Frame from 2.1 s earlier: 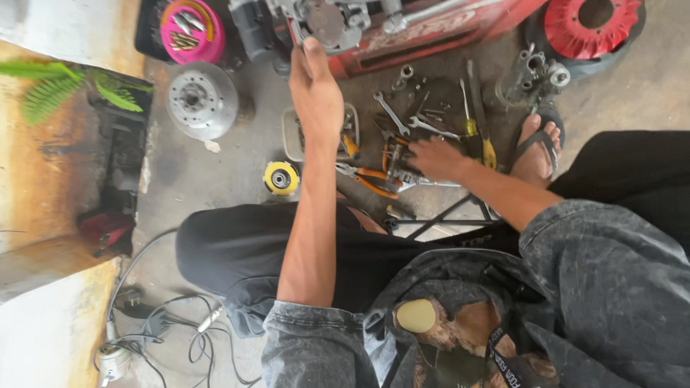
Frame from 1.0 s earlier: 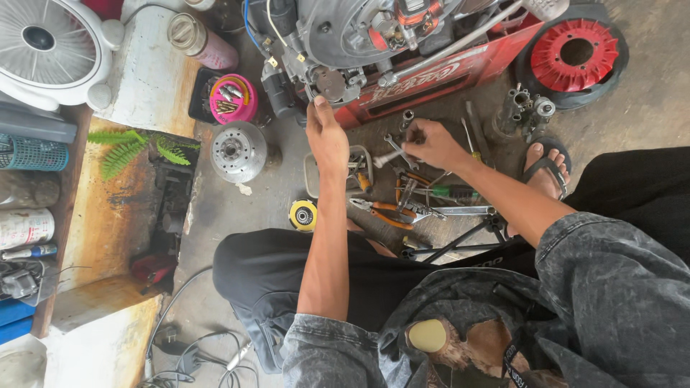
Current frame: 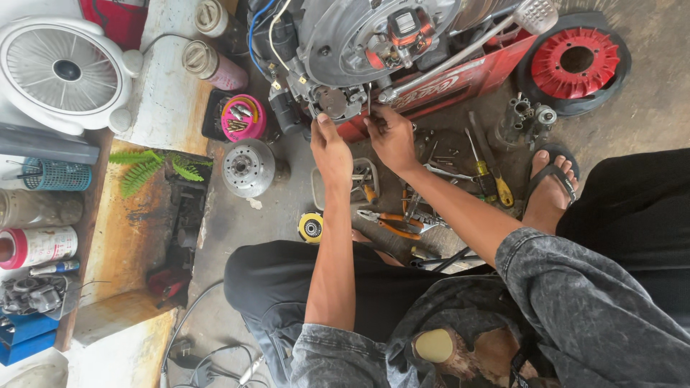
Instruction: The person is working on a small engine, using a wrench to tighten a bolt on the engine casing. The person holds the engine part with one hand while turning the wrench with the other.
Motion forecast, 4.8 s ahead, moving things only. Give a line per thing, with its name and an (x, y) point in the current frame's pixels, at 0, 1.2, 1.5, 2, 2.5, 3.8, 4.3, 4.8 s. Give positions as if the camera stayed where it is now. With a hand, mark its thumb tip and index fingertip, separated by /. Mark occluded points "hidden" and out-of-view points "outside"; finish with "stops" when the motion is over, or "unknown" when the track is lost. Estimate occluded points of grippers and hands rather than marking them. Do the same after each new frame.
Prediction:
right hand: (369, 121)/(368, 111) (370, 126)/(370, 120) (369, 120)/(370, 113) (378, 101)/(376, 98) (367, 120)/(370, 120) (362, 121)/(371, 115) (362, 116)/(371, 112) (376, 106)/(383, 103)

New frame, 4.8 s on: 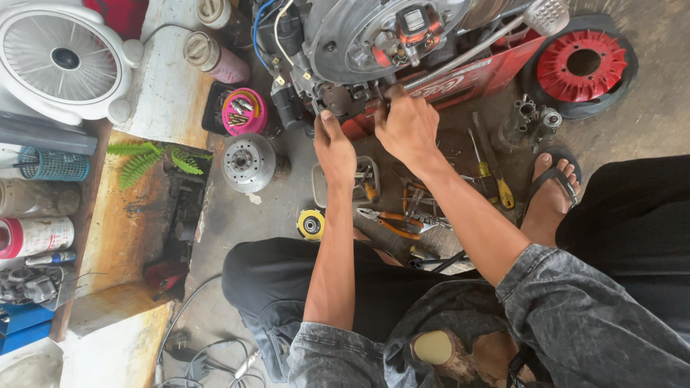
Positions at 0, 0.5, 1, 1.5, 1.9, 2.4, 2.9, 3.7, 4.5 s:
silver metal wrench: (382, 98) (372, 106) (369, 105) (372, 102) (376, 93) (370, 104) (371, 104) (375, 108) (377, 93)
right hand: (381, 106)/(388, 103) (368, 120)/(377, 113) (365, 118)/(372, 112) (367, 115)/(373, 113) (378, 101)/(377, 100) (366, 117)/(372, 111) (371, 114)/(369, 111) (375, 122)/(378, 121) (375, 99)/(379, 111)

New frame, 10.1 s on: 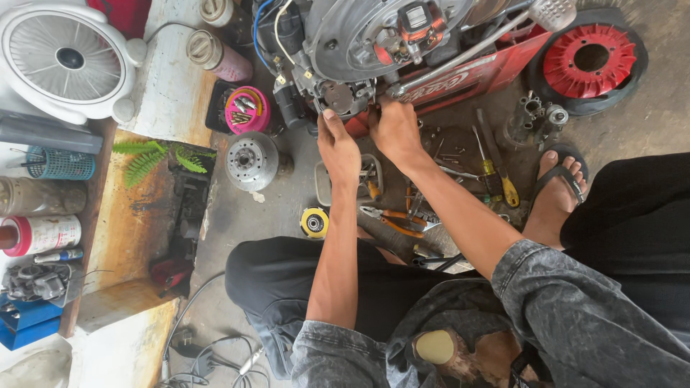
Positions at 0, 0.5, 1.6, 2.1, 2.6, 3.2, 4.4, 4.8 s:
right hand: (375, 107)/(375, 109) (378, 95)/(377, 96) (373, 107)/(378, 107) (383, 114)/(386, 111) (374, 109)/(381, 109) (381, 100)/(379, 92) (371, 113)/(377, 105) (383, 98)/(382, 92)

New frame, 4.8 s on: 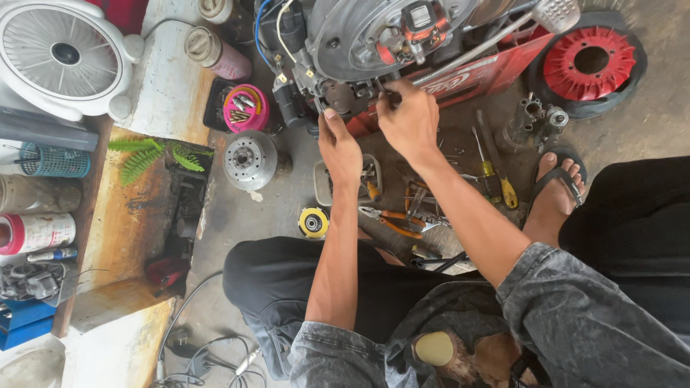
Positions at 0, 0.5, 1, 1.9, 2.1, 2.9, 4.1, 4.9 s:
silver metal wrench: (381, 92) (381, 106) (376, 101) (377, 98) (377, 101) (379, 104) (382, 95) (375, 100)
right hand: (385, 98)/(384, 92) (381, 120)/(388, 114) (376, 113)/(379, 114) (370, 110)/(368, 105) (371, 119)/(367, 119) (381, 125)/(383, 124) (376, 109)/(381, 120) (374, 119)/(375, 119)

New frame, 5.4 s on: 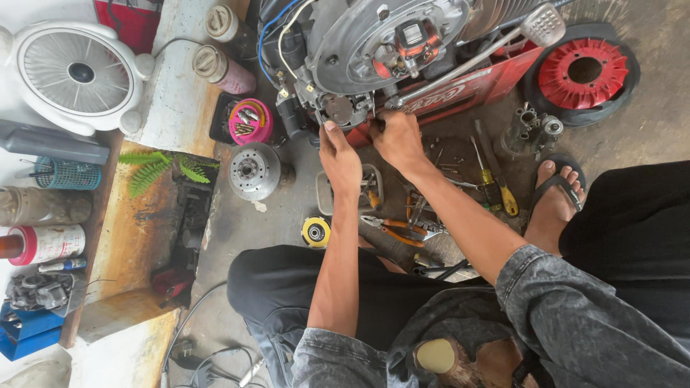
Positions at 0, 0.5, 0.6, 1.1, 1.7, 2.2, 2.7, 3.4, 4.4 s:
right hand: (375, 125)/(375, 128) (379, 121)/(381, 122) (379, 129)/(384, 131) (372, 125)/(377, 125) (382, 113)/(384, 116) (378, 131)/(380, 127) (376, 127)/(375, 128) (382, 110)/(383, 117) (372, 123)/(377, 126)

